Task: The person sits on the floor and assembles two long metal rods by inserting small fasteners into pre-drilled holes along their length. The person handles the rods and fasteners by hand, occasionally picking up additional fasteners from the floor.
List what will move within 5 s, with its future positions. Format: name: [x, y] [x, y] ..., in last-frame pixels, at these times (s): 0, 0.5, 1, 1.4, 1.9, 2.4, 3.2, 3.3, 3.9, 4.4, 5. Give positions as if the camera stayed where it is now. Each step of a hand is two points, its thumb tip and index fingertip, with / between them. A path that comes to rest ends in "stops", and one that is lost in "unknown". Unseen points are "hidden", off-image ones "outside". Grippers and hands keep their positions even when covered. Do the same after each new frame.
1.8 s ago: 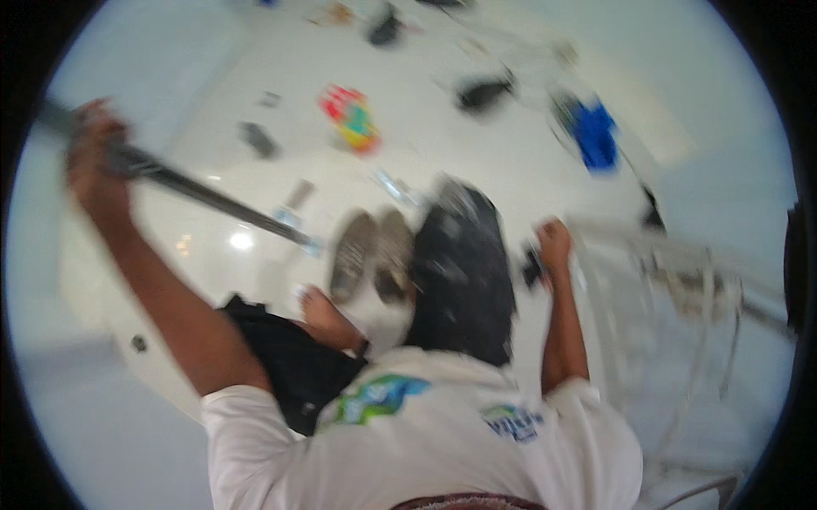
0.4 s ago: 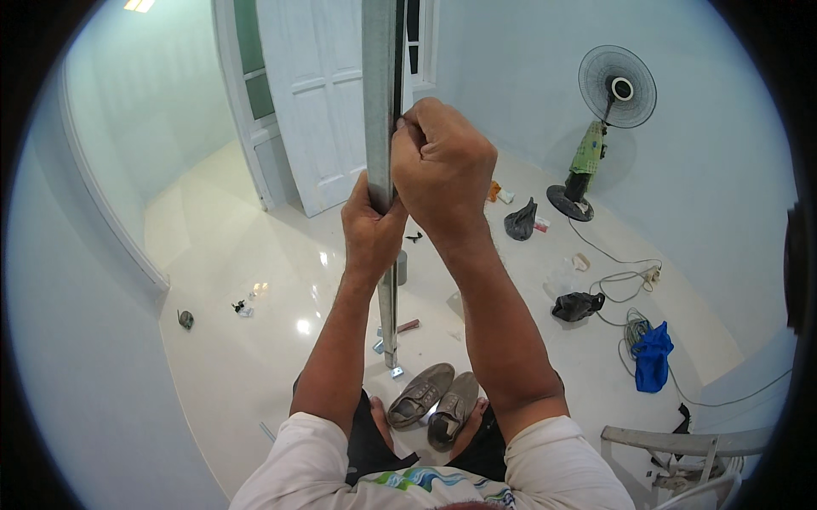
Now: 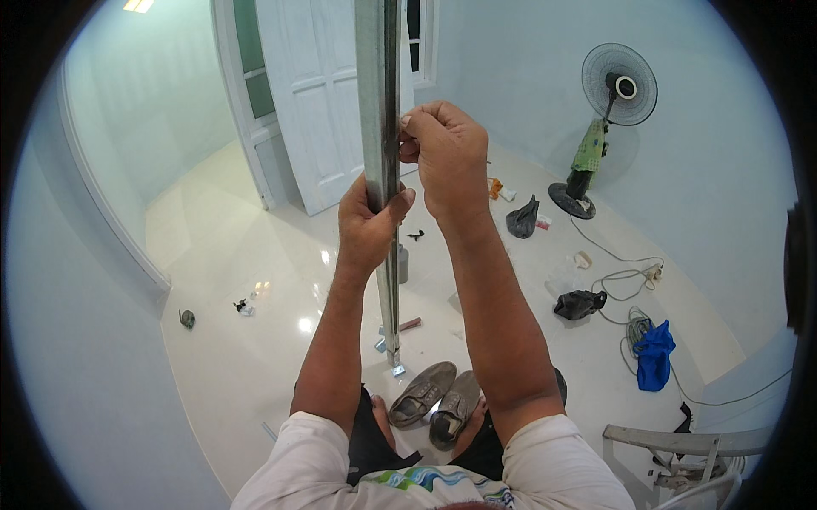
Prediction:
long metal rods: [383, 166] [377, 172] [397, 178] [387, 178] [372, 170] [369, 172] [355, 196] [353, 202] [355, 206] [349, 208] [373, 214]
short clear tape strip: hidden [378, 148] [402, 160] [390, 147] [380, 133] [368, 143] [393, 255] [429, 279] [570, 315] hidden hidden
left hand: [409, 192]/[399, 190] [398, 197]/[397, 188] [384, 200]/[410, 191] [353, 167]/[401, 187] [340, 162]/[384, 166] [337, 159]/[381, 163] [318, 149]/[363, 166] [313, 148]/[358, 164] [313, 145]/[373, 162] [317, 149]/[366, 167] [342, 159]/[372, 164]
right hand: [409, 117]/[399, 123] [408, 152]/[402, 164] [434, 180]/[423, 190] [395, 147]/[399, 169] [416, 125]/[371, 169] [379, 139]/[376, 153] [421, 266]/[418, 278] [446, 282]/[443, 288] [580, 312]/[584, 313] [526, 442]/[528, 445] [486, 282]/[483, 261]

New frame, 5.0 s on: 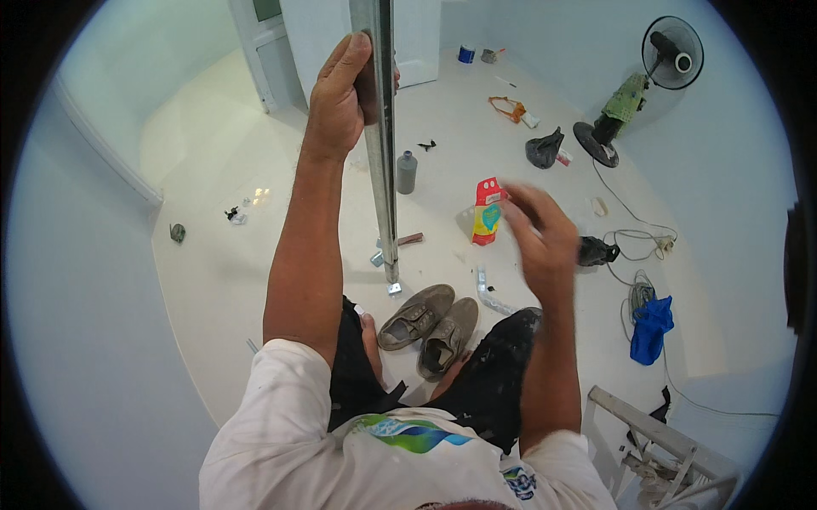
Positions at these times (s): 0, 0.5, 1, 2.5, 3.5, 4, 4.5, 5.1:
long metal rods: [382, 108] [380, 112] [365, 116] [397, 115] [401, 113] [403, 114] [404, 113] [419, 116]
left hand: [349, 41]/[386, 50] [356, 41]/[390, 56] [329, 41]/[360, 52] [390, 44]/[398, 58] [390, 53]/[407, 60] [401, 53]/[410, 66] [398, 55]/[410, 64] [414, 60]/[422, 69]
right hand: [510, 208]/[509, 183] [390, 138]/[390, 124] [377, 142]/[377, 121] [409, 134]/[412, 128] [416, 129]/[422, 118] [414, 130]/[418, 130] [424, 127]/[428, 121] [438, 130]/[439, 122]

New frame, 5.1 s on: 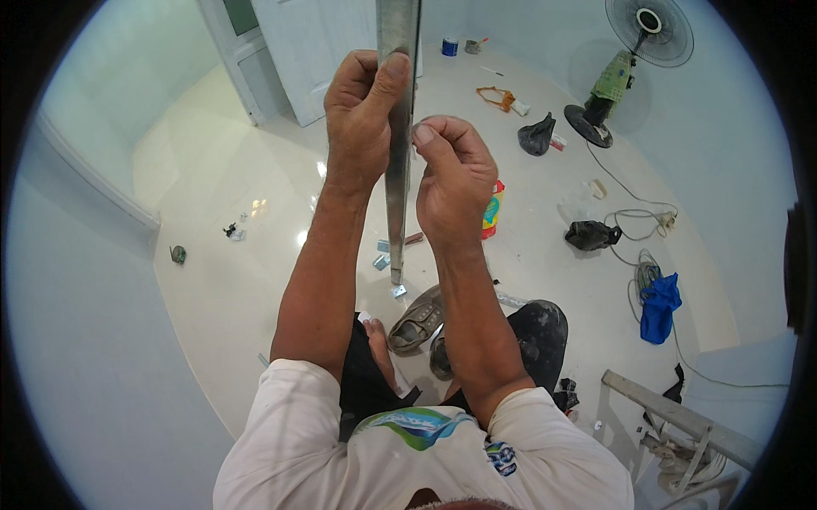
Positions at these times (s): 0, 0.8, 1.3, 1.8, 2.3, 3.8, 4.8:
long metal rods: [400, 120] [381, 120] [373, 121] [359, 123] [362, 127] [367, 119] [374, 121]
left hand: [389, 62]/[398, 71] [366, 63]/[375, 73] [344, 56]/[366, 61] [311, 53]/[361, 59] [312, 48]/[361, 60] [319, 47]/[359, 52] [333, 43]/[368, 57]
right hand: [421, 132]/[421, 124] [399, 126]/[402, 123] [395, 186]/[396, 180] [398, 229]/[410, 226] [378, 162]/[371, 146] [373, 143]/[384, 144] [388, 146]/[391, 147]

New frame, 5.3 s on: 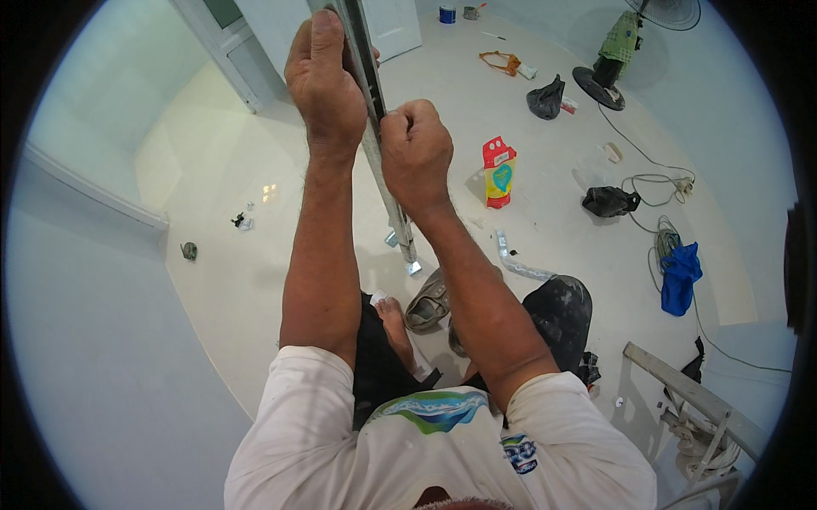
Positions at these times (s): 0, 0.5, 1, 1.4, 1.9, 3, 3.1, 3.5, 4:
left hand: [310, 20]/[359, 25] [311, 18]/[346, 35] [315, 18]/[349, 32] [310, 20]/[347, 35] [299, 22]/[353, 32] [288, 26]/[363, 32] [287, 29]/[367, 36] [298, 30]/[364, 35] [283, 28]/[349, 30]
right hand: [393, 114]/[397, 123] [385, 118]/[390, 104] [385, 113]/[389, 115] [384, 115]/[385, 106] [387, 114]/[387, 116] [386, 119]/[391, 125] [389, 122]/[390, 131] [389, 123]/[394, 108] [377, 119]/[388, 112]

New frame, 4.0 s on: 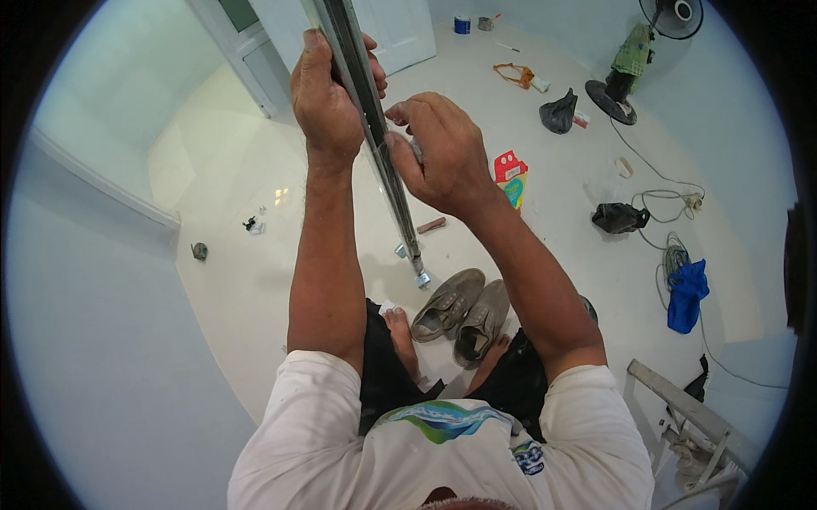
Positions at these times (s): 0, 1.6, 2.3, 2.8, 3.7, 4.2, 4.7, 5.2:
long metal rods: [370, 112] [353, 114] [375, 118] [386, 105] [376, 106] [384, 101] [393, 95] [389, 104]
left hand: [301, 41]/[366, 45] outside outside outside outside unknown
right hand: [392, 136]/[404, 129] [391, 161]/[390, 160] [422, 140]/[418, 128] [401, 138]/[411, 131] [397, 126]/[404, 126] [436, 111]/[422, 107] [402, 115]/[403, 112] [407, 106]/[397, 104]

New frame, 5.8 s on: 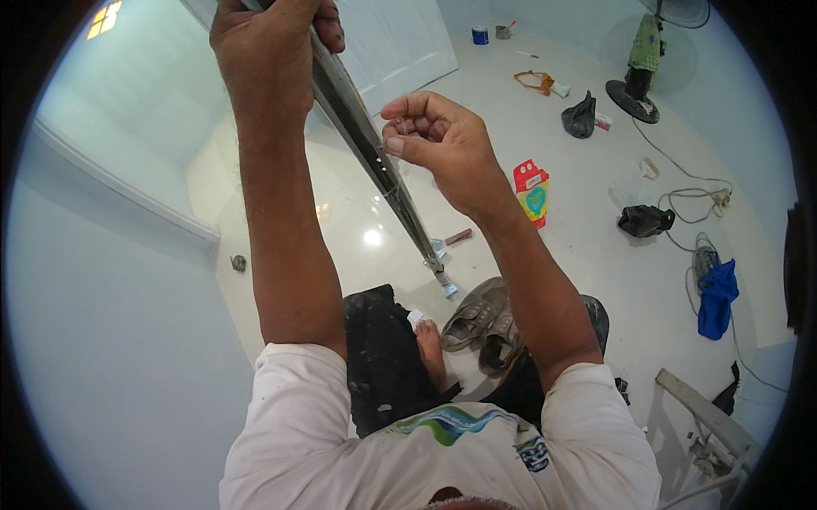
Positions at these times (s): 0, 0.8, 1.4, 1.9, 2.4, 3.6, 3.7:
long metal rods: [361, 134] [361, 130] [352, 114] [364, 135] [386, 152] [395, 198] [396, 201]
long clear tape strip: [396, 124] [393, 139] [404, 152] [395, 177] [415, 194] [579, 335] [586, 336]
right hand: [388, 141]/[385, 116] [414, 150]/[406, 158] [418, 172]/[422, 186] [408, 198]/[426, 200] [428, 228]/[437, 228] [603, 351]/[612, 344] [633, 359]/[644, 352]

